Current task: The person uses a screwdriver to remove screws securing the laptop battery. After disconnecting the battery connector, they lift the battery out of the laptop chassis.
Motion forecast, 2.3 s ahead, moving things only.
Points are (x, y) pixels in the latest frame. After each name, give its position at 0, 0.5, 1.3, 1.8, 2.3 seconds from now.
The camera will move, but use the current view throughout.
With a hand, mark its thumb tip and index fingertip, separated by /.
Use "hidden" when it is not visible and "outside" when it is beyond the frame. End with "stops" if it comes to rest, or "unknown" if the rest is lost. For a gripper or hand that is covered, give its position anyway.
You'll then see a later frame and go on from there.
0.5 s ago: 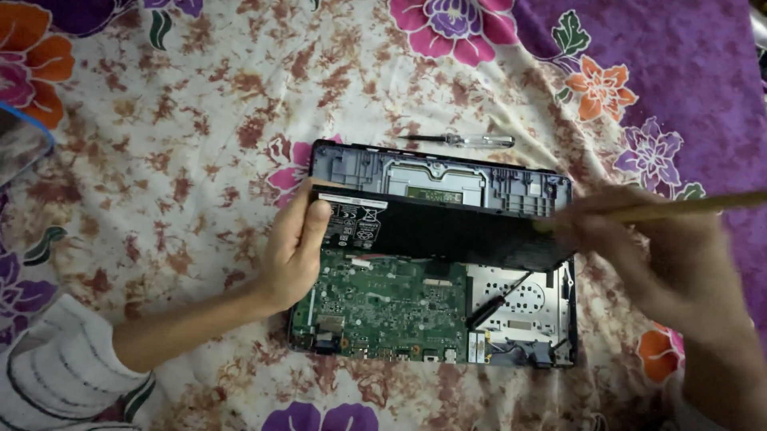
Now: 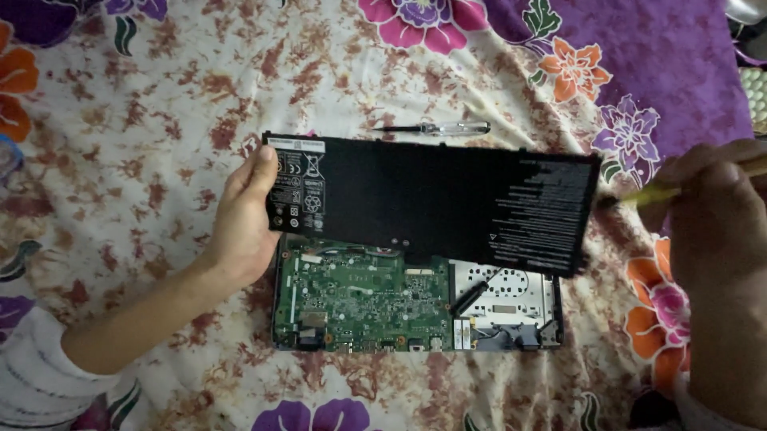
black laptop battery: (428, 201) (427, 200) (427, 202) (432, 190) (444, 180)
yellow-handled paintbrush: (719, 177) (719, 213) (715, 207) (687, 211) (685, 156)
left hand: (265, 153)/(283, 132) (278, 148)/(274, 142) (278, 149)/(278, 141) (280, 151)/(291, 115) (305, 238)/(342, 143)
right hand: (703, 171)/(680, 169) (714, 222)/(681, 208) (700, 205)/(662, 221) (646, 219)/(606, 223) (680, 165)/(653, 182)

